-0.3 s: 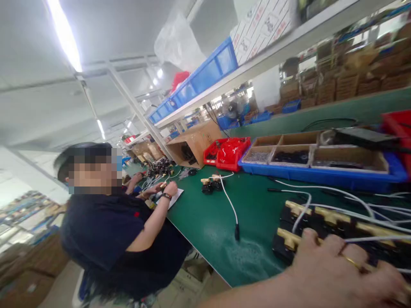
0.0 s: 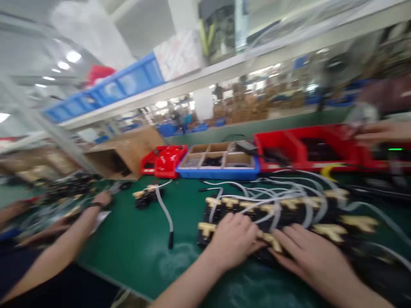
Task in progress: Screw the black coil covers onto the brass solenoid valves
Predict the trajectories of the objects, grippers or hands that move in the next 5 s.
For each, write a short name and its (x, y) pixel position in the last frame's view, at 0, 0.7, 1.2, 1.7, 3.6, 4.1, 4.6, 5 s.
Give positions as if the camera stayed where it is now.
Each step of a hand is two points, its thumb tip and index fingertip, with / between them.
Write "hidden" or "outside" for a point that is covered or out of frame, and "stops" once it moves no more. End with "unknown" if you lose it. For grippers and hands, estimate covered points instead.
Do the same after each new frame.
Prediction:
row of black-covered brass valves: (266, 248) (275, 268) (266, 261) (271, 251) hidden (291, 249) stops
black and brass solenoid valve: (360, 233) (360, 233) (360, 233) (360, 233) (360, 233) (360, 233) (357, 221) (371, 219)
black and brass solenoid valve: (329, 238) (329, 238) (329, 238) (329, 238) (329, 238) (329, 238) (329, 238) (327, 220)
left hand: (270, 245)/(251, 235) (265, 235)/(257, 243) (274, 231)/(260, 236) (248, 264)/(250, 234) unknown
right hand: (271, 246)/(269, 239) (280, 244)/(292, 249) (270, 237)/(286, 245) outside/(294, 241) (401, 290)/(390, 269) outside (361, 229)/(343, 210) (386, 225)/(365, 211)

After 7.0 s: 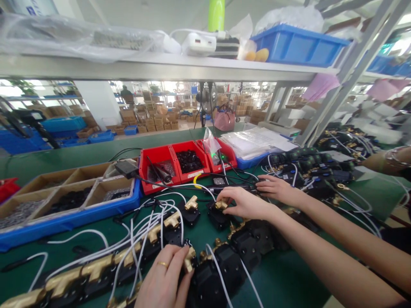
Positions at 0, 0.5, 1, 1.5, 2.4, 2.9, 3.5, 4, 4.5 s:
black and brass solenoid valve: (220, 214) (218, 215) (220, 216) (232, 201) (238, 201) (234, 206) (237, 201) (236, 205) (237, 207)
black and brass solenoid valve: (187, 261) (196, 245) (205, 231) (214, 218) (223, 208) (221, 207) (219, 218) stops
right hand: (224, 212)/(218, 205) (228, 215)/(221, 211) (224, 214)/(217, 206) (225, 187)/(222, 188) (226, 192)/(227, 190) (225, 189)/(228, 189) (238, 204)/(234, 193) (235, 209)/(232, 196) outside/(175, 286)

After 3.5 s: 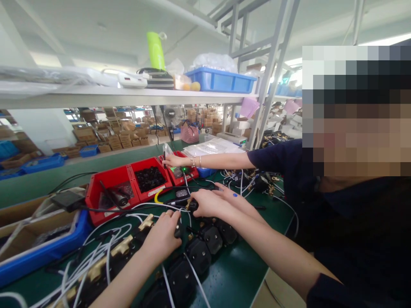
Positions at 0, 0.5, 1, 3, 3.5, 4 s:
row of brass valves with white cables: (109, 261) (109, 261) (109, 261) (85, 287) (112, 266) (112, 266)
left hand: (174, 237)/(182, 222) (170, 247)/(173, 221) unknown
right hand: (195, 214)/(192, 204) (190, 220)/(189, 208) outside (70, 284)/(58, 288) outside (176, 280)/(177, 291)

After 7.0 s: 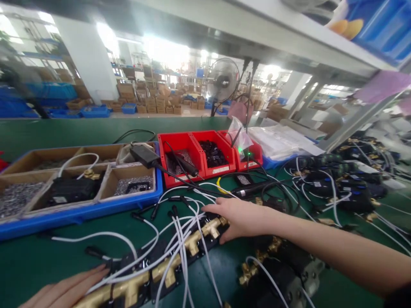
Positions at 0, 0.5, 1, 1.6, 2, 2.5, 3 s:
row of brass valves with white cables: (161, 269) (165, 287) (165, 298) stops
right hand: (221, 246)/(203, 214) (217, 267)/(200, 234) (195, 245)/(168, 252) (188, 250)/(180, 249) (201, 240)/(202, 240) (188, 241)/(196, 242) (204, 223)/(204, 223)

